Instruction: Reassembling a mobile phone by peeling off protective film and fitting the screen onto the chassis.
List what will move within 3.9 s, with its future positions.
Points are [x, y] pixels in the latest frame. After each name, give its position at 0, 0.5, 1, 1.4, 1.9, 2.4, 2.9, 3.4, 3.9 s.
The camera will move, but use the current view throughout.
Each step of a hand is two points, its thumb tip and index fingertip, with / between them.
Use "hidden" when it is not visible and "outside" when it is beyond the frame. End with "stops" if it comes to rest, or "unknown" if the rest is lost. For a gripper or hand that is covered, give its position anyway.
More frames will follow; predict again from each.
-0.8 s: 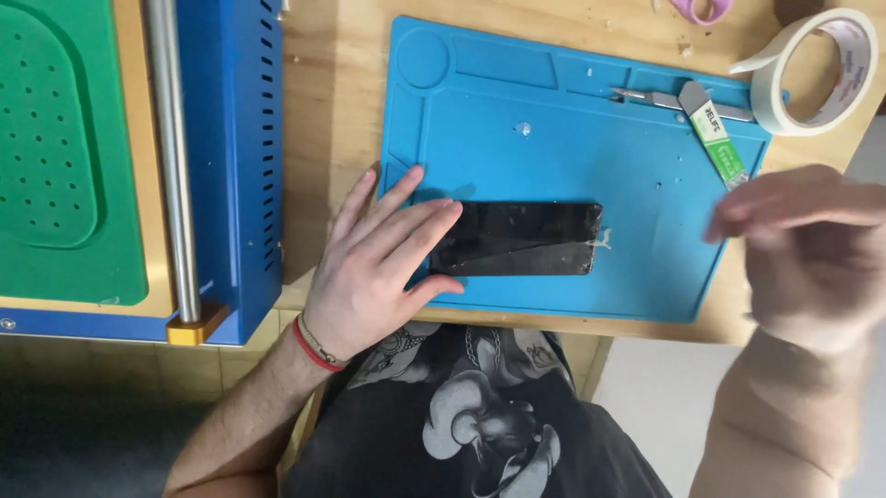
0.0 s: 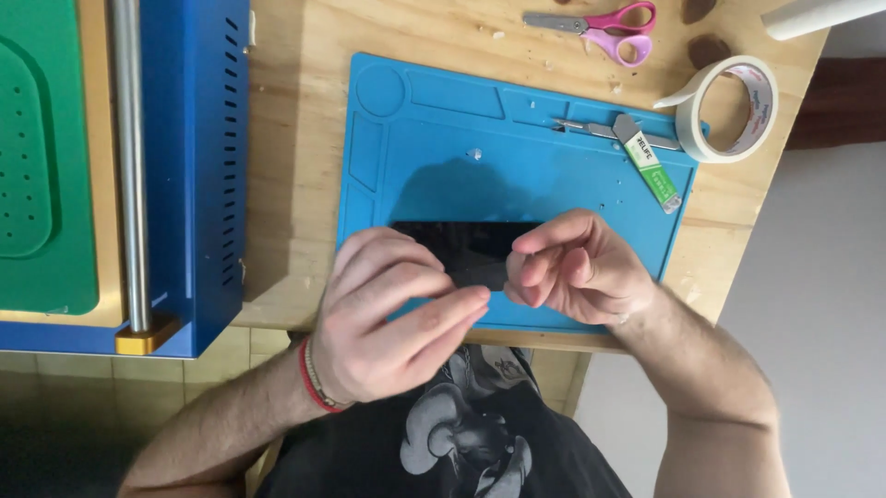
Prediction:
black phone with cracked screen: [471, 255] [471, 255] [471, 255] [457, 266] [496, 262] [518, 246] [512, 237] [509, 237] [464, 225]
left hand: [482, 295]/[482, 295] [555, 320]/[588, 316] [432, 246]/[418, 188] [422, 304]/[407, 235] [487, 226]/[487, 189] [517, 199]/[531, 188] [505, 184]/[516, 181] [504, 185]/[514, 184] [418, 170]/[427, 162]
right hand: [574, 264]/[518, 246] [613, 281]/[556, 261] [534, 237]/[567, 131] [472, 307]/[486, 230] [518, 269]/[496, 217] [555, 220]/[535, 239] [540, 200]/[520, 230] [538, 190]/[516, 224] [498, 241]/[483, 230]

